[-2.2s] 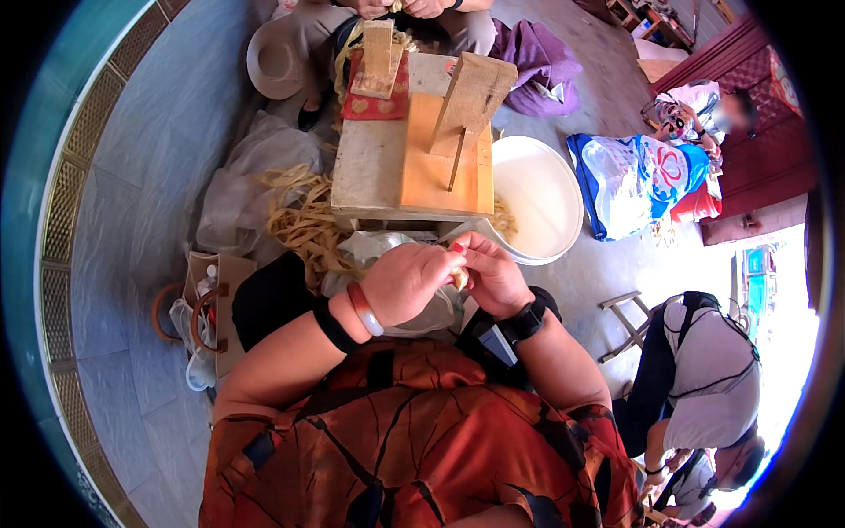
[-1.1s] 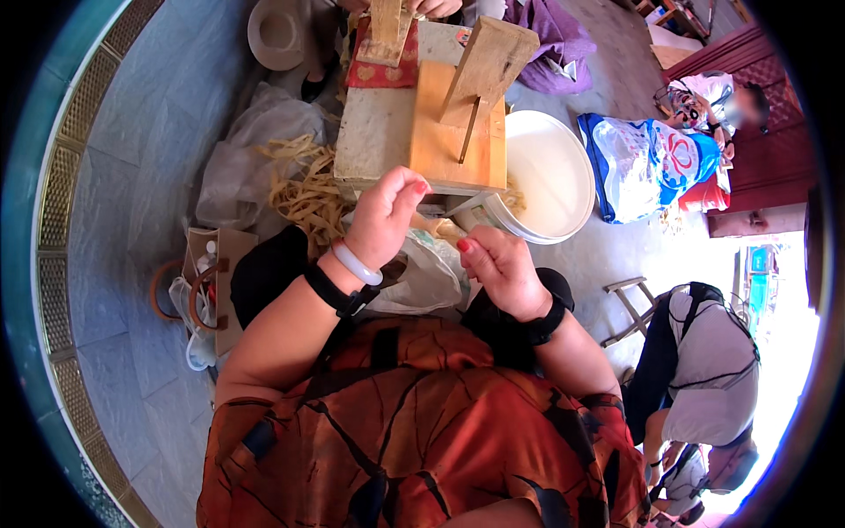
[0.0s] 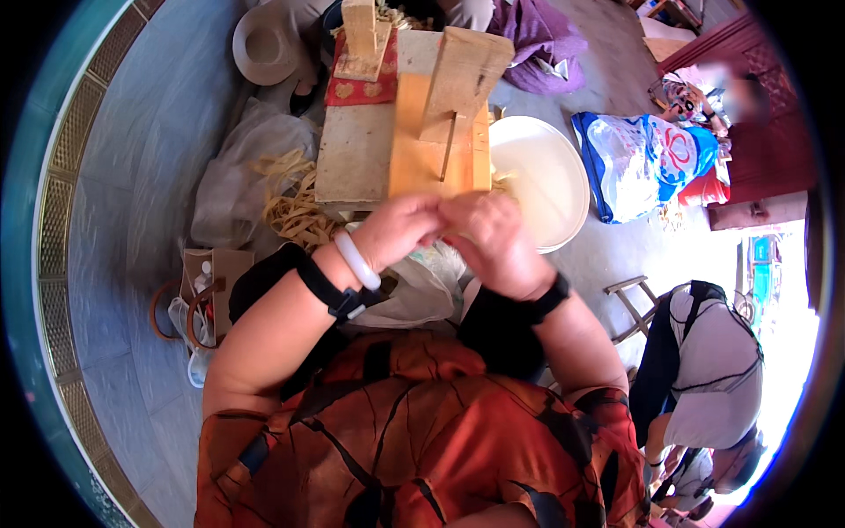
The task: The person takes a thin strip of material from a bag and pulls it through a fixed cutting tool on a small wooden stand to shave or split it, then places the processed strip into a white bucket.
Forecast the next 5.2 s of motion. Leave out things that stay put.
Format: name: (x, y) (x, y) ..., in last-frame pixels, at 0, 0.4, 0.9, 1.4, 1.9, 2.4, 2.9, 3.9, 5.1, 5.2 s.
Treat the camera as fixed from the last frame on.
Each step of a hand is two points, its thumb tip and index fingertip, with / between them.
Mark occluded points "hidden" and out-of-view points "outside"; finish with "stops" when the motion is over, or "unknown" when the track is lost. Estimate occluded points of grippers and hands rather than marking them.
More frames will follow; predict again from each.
pale yellow tofu skin strip: (442, 230) (425, 228) (443, 265) (433, 232) (435, 234) (439, 207) (449, 197) (444, 246) (437, 235) (437, 233)
left hand: (451, 216)/(447, 230) (415, 241)/(438, 219) (424, 259)/(445, 248) (431, 238)/(436, 229) (416, 205)/(418, 207) (425, 193)/(421, 206) (439, 192)/(442, 200) (427, 253)/(442, 234) (438, 210)/(436, 213) (437, 208)/(433, 213)
right hand: (461, 232)/(456, 211) (431, 291)/(420, 276) (448, 239)/(439, 237) (446, 249)/(448, 237) (461, 255)/(465, 264) (470, 215)/(474, 209) (475, 212)/(469, 182) (448, 244)/(441, 230) (458, 248)/(467, 243) (462, 242)/(470, 237)

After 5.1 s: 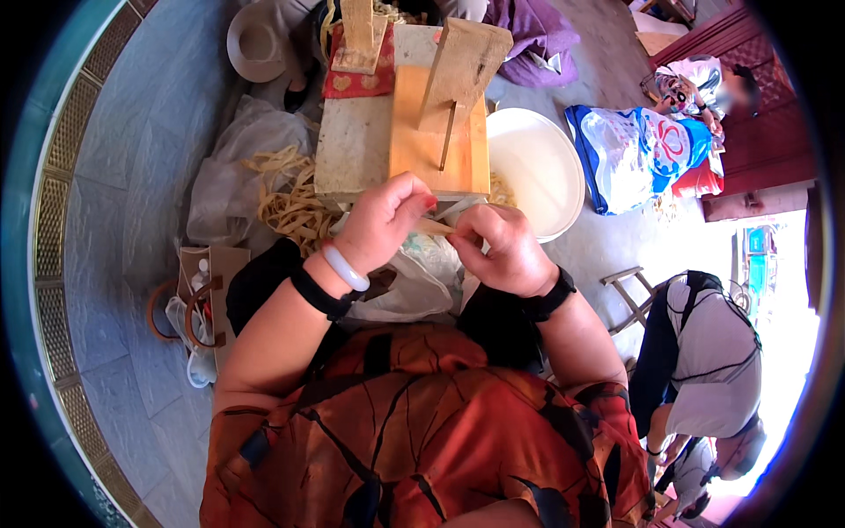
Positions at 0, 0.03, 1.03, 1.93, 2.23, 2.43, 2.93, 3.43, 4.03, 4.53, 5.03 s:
pale yellow tofu skin strip: (434, 227) (435, 224) (424, 215) (439, 233) (428, 221) (436, 224) (438, 242) (415, 217) (449, 246) stops
left hand: (435, 202)/(433, 205) (434, 200)/(430, 205) (411, 216)/(420, 214) (438, 239)/(438, 226) (436, 235)/(442, 223) (433, 231)/(441, 220) (423, 206)/(426, 209) (409, 214)/(435, 204) (441, 241)/(436, 256) (436, 261)/(451, 254) (438, 243)/(445, 227)
right hand: (456, 239)/(465, 233) (460, 233)/(467, 228) (449, 264)/(429, 251) (455, 241)/(451, 219) (452, 238)/(452, 230) (447, 240)/(449, 235) (462, 251)/(467, 253) (472, 233)/(473, 223) (477, 243)/(467, 224) (456, 259)/(450, 250) (454, 245)/(454, 221)

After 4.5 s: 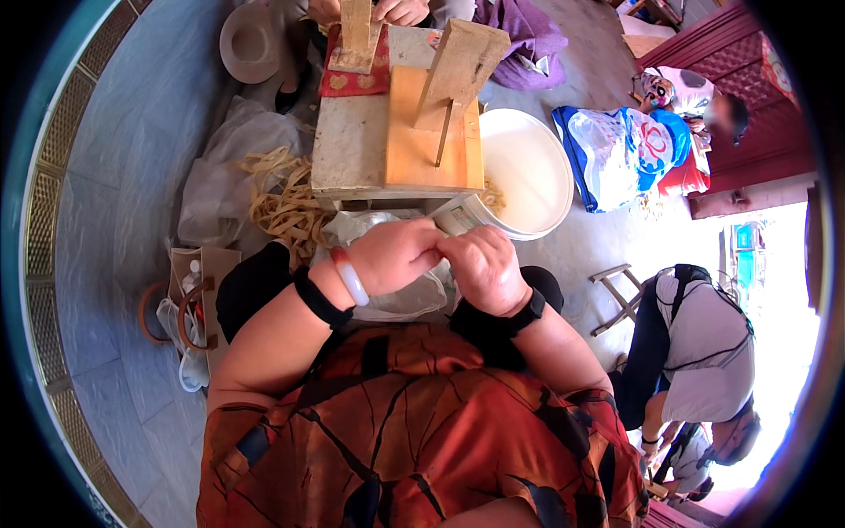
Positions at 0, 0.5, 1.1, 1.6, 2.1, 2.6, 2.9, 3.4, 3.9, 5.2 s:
pale yellow tofu skin strip: (445, 234) (445, 231) (439, 228) (419, 248) (446, 158) (413, 177) (432, 205) (449, 236) (445, 170) hidden
white plastic bucket: (520, 174) (520, 174) (520, 174) (520, 174) (520, 174) (520, 174) (520, 174) (520, 174) (520, 174) (503, 177)
left hand: (433, 253)/(447, 246) (434, 236)/(442, 219) (428, 221)/(437, 222) (425, 214)/(426, 215) (423, 145)/(421, 152) (400, 150)/(424, 160) (417, 197)/(439, 199) (443, 224)/(438, 229) (431, 163)/(432, 162) (382, 198)/(376, 190)
right hand: (453, 251)/(447, 241) (450, 237)/(449, 214) (449, 242)/(455, 256) (439, 262)/(446, 255) (480, 163)/(479, 155) (467, 197)/(480, 174) (438, 243)/(444, 225) (455, 250)/(464, 239) (467, 178)/(471, 169) (553, 219)/(560, 217)

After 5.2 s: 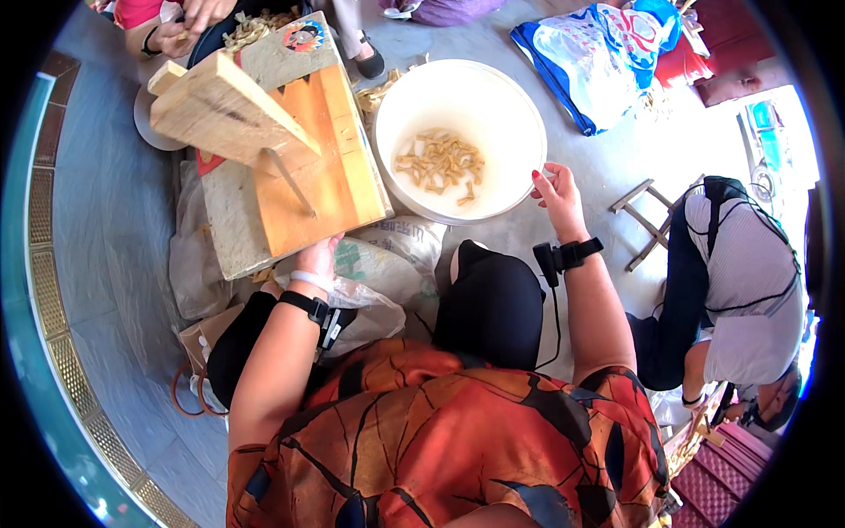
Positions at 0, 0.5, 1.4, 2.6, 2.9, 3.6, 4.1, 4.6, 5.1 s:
white plastic bucket: (459, 143) (467, 146) (483, 142) stops
short knotted tofu skin piece: hidden hidden hidden (454, 128) (402, 227) (380, 354) (359, 331) (322, 198) (361, 157)
left hand: (330, 221)/(324, 212) (375, 265)/(380, 245) (377, 299)/(383, 281) (406, 290)/(414, 268) (394, 259)/(400, 222) (367, 353)/(375, 352) (343, 338)/(355, 336) (311, 200)/(309, 188) (301, 179)/(297, 178)
right hand: (534, 177)/(545, 168) (533, 194)/(544, 183) (481, 148)/(486, 154) (471, 147)/(457, 132) (407, 258)/(403, 233) (386, 371)/(383, 357) (377, 330)/(378, 324) (344, 202)/(339, 193) (377, 149)/(377, 143)

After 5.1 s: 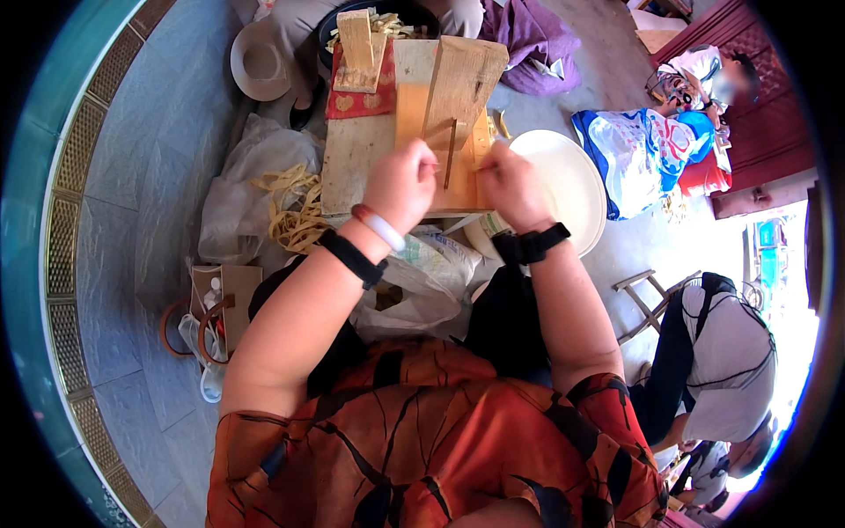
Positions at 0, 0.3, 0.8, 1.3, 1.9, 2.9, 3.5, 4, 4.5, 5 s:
white plastic bucket: (549, 195) (549, 195) (536, 188) (530, 199) (537, 215) stops
short knotted tofu skin piece: (481, 169) (544, 181) hidden hidden hidden hidden hidden hidden hidden hidden
bunch of tofu skin strips: hidden hidden hidden hidden (347, 280) hidden (351, 282) (362, 301) (348, 299) (337, 229)
left hand: (425, 166)/(424, 163) (408, 224)/(407, 220) (397, 232)/(398, 232) (396, 238)/(403, 236) (272, 222)/(281, 215) (381, 214)/(359, 169) (221, 199)/(232, 175) (375, 279)/(391, 252) (371, 283)/(383, 268) (297, 243)/(313, 229)
right hand: (490, 168)/(492, 164) (539, 190)/(544, 182) (492, 232)/(491, 214) (495, 220)/(496, 213) (379, 300)/(376, 293) (479, 217)/(487, 193) (379, 302)/(371, 285) (409, 278)/(406, 286) (401, 294)/(393, 282) (414, 265)/(423, 273)

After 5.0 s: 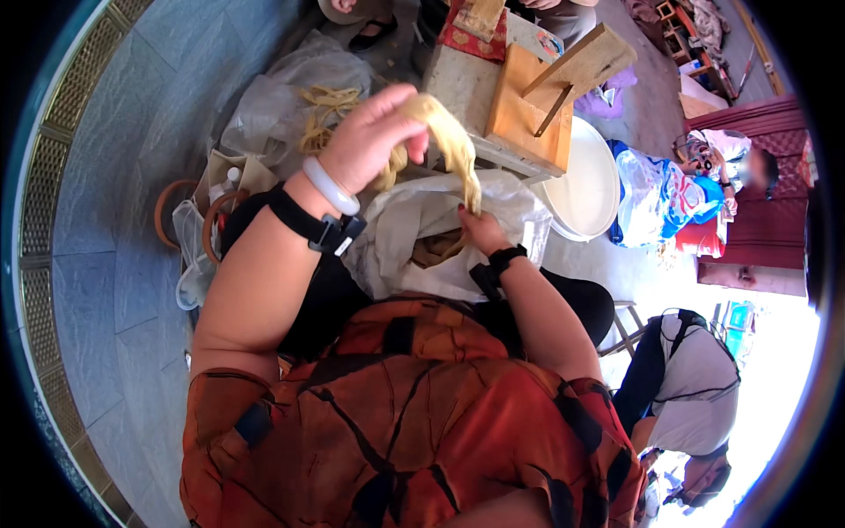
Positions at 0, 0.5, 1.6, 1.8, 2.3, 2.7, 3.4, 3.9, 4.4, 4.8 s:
bunch of tofu skin strips: (442, 132) (601, 177) (491, 168) (472, 268) (472, 268) hidden hidden hidden hidden hidden
pale yellow tofu skin strip: hidden hidden hidden (486, 220) (505, 160) (509, 272) (529, 254) (551, 246) (538, 243) (517, 201)
left hand: (419, 121)/(436, 116) (408, 75)/(420, 84) (437, 141)/(446, 105) (492, 204)/(506, 163) (451, 148)/(460, 121) (499, 269)/(495, 265) (501, 251)/(496, 261) (526, 261)/(550, 250) (527, 242)/(551, 221) (519, 210)/(523, 196)
right hand: (456, 211)/(458, 223) (717, 229)/(714, 192) (508, 230)/(518, 206) (498, 219)/(504, 196) (514, 246)/(504, 239) (518, 281)/(518, 266) (552, 263)/(554, 259) (539, 272)/(545, 269) (550, 225)/(545, 223) (531, 217)/(540, 194)

